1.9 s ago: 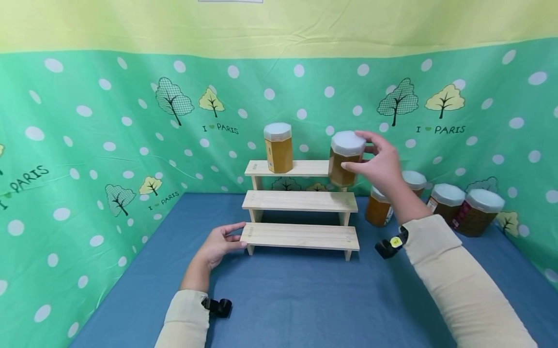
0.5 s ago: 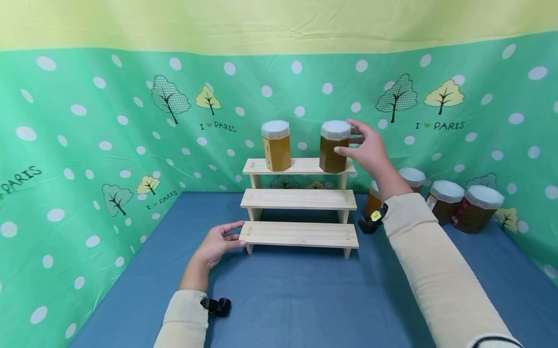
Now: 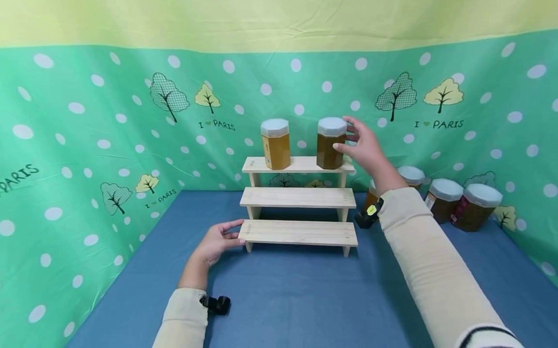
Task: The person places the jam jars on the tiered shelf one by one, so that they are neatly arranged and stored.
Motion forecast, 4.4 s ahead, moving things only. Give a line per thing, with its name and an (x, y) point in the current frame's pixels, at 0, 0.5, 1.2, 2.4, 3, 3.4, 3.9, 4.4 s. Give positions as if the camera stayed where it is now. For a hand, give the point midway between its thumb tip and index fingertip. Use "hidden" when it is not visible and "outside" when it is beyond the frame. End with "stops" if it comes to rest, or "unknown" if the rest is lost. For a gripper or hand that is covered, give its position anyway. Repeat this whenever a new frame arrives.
right hand: (338, 128) (339, 129) (346, 146) (364, 173) (377, 184) (387, 188) (395, 193) (393, 196)

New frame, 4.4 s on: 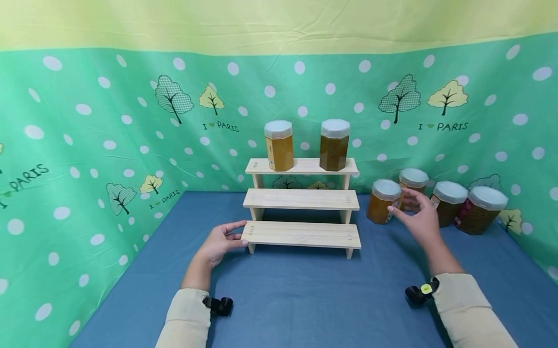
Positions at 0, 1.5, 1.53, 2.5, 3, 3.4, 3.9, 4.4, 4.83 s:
orange amber jam jar: (384, 202) (383, 202) (383, 202) (389, 208) (391, 212) (393, 214) stops
right hand: (396, 198) (390, 193) (390, 193) (395, 200) (399, 203) (401, 205) stops

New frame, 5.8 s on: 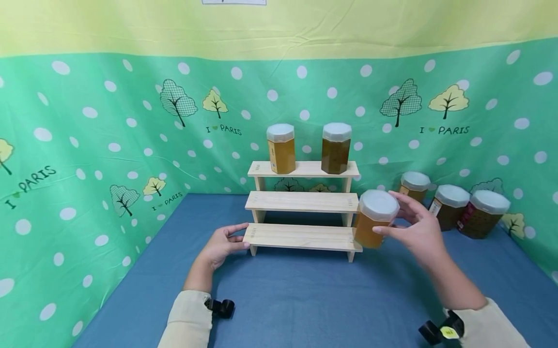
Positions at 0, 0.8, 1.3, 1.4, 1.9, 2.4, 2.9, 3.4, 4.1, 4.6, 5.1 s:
orange amber jam jar: (375, 219) (350, 217) (336, 214) (334, 214) (321, 210) (307, 202) (296, 194) (289, 189) (282, 184) stops
right hand: (381, 208) (354, 204) (340, 202) (337, 202) (322, 199) (307, 190) (297, 181) (288, 176) (282, 175) stops

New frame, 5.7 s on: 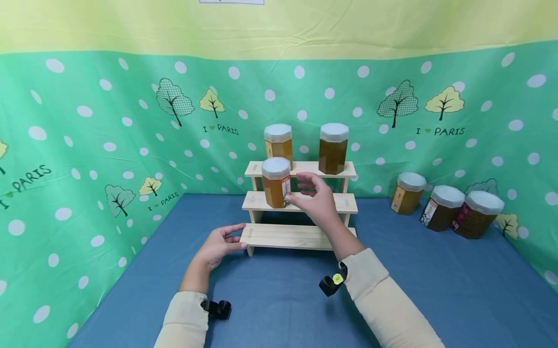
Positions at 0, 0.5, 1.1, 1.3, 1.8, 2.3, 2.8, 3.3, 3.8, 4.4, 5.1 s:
right hand: (288, 185) (298, 195) (313, 206) (322, 206) (342, 207) (357, 210) (377, 212) (395, 216) (419, 214) (442, 213) (454, 211)

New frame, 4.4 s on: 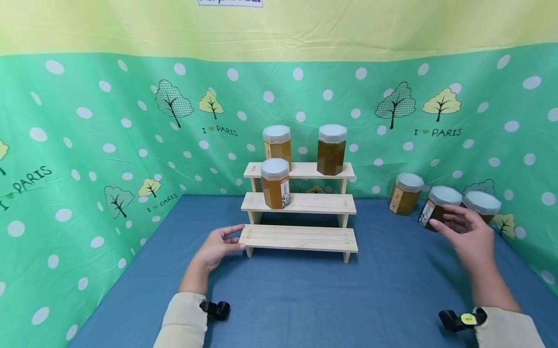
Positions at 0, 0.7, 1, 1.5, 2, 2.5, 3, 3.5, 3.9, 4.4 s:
brown jam jar with white floral label: (440, 209) (440, 209) (440, 209) (440, 209) (437, 207) (436, 207) (433, 211) (432, 215) (431, 219) (426, 223)
right hand: (440, 214) (452, 211) (451, 209) (452, 206) (445, 202) (442, 200) (441, 203) (440, 209) (438, 213) (435, 216)

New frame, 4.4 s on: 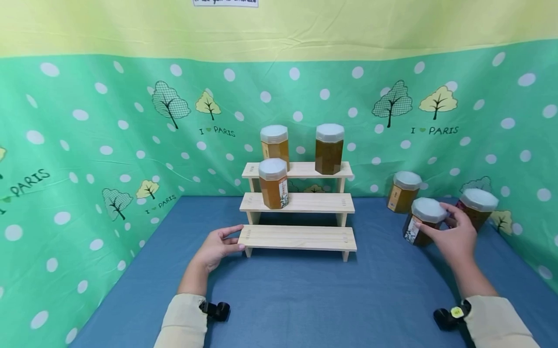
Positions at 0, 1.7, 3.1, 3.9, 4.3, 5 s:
brown jam jar with white floral label: (424, 221) (401, 224) (376, 204) (358, 196) (352, 195) (342, 190)
right hand: (432, 214) (408, 215) (383, 193) (363, 183) (356, 182) (346, 177)

